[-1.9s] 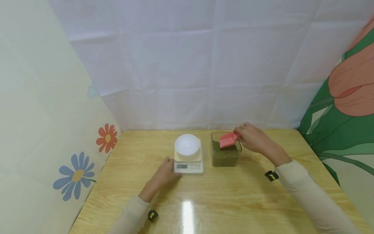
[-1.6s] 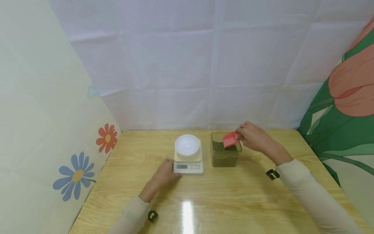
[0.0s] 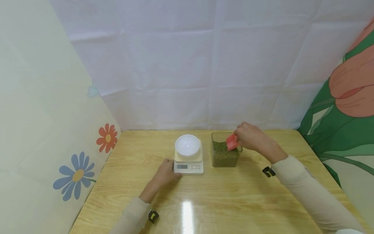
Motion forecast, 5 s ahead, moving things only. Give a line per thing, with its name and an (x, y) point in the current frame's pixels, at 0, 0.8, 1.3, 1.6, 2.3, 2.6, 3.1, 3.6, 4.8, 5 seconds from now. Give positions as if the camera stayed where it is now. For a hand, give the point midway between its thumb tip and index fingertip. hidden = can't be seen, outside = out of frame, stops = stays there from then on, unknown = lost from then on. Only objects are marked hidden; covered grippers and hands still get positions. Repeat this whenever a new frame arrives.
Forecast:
pink plastic scoop: (233, 141) (231, 143) (230, 143) (228, 143) (227, 144) (227, 144) stops
right hand: (240, 142) (238, 143) (237, 144) (235, 145) (234, 145) (234, 145) (233, 146) stops

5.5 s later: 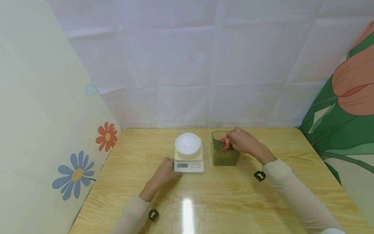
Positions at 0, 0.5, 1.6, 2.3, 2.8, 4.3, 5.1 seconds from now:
right hand: (231, 143) (231, 142) (232, 141) (232, 141) (234, 141) (237, 138) (240, 136)

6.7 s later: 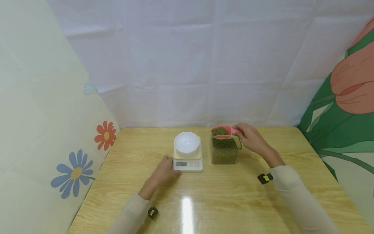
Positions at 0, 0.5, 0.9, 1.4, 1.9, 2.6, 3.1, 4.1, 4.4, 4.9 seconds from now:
pink plastic scoop: (223, 132) (220, 131) (218, 131) (216, 130) (213, 130) (210, 130) (206, 131) (203, 133) stops
right hand: (235, 132) (232, 131) (230, 131) (227, 130) (225, 131) (221, 131) (217, 132) (213, 133) stops

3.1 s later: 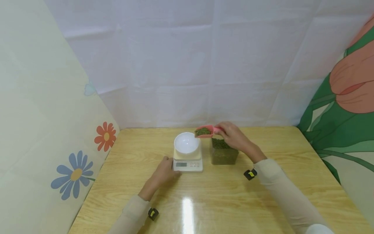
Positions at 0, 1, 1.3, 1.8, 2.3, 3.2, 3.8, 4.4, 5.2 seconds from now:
right hand: (216, 132) (213, 133) (213, 133) (211, 134) stops

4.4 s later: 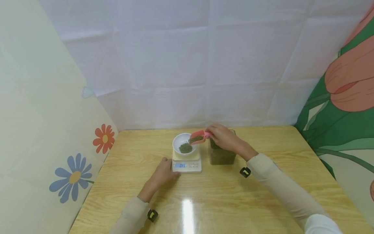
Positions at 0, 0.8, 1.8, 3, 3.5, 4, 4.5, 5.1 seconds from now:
pink plastic scoop: (199, 136) (200, 136) (200, 136) (202, 135) (205, 134) (209, 133) (215, 133) (222, 132)
right hand: (207, 136) (207, 135) (207, 136) (211, 135) (214, 134) (219, 134) (226, 133) (233, 133)

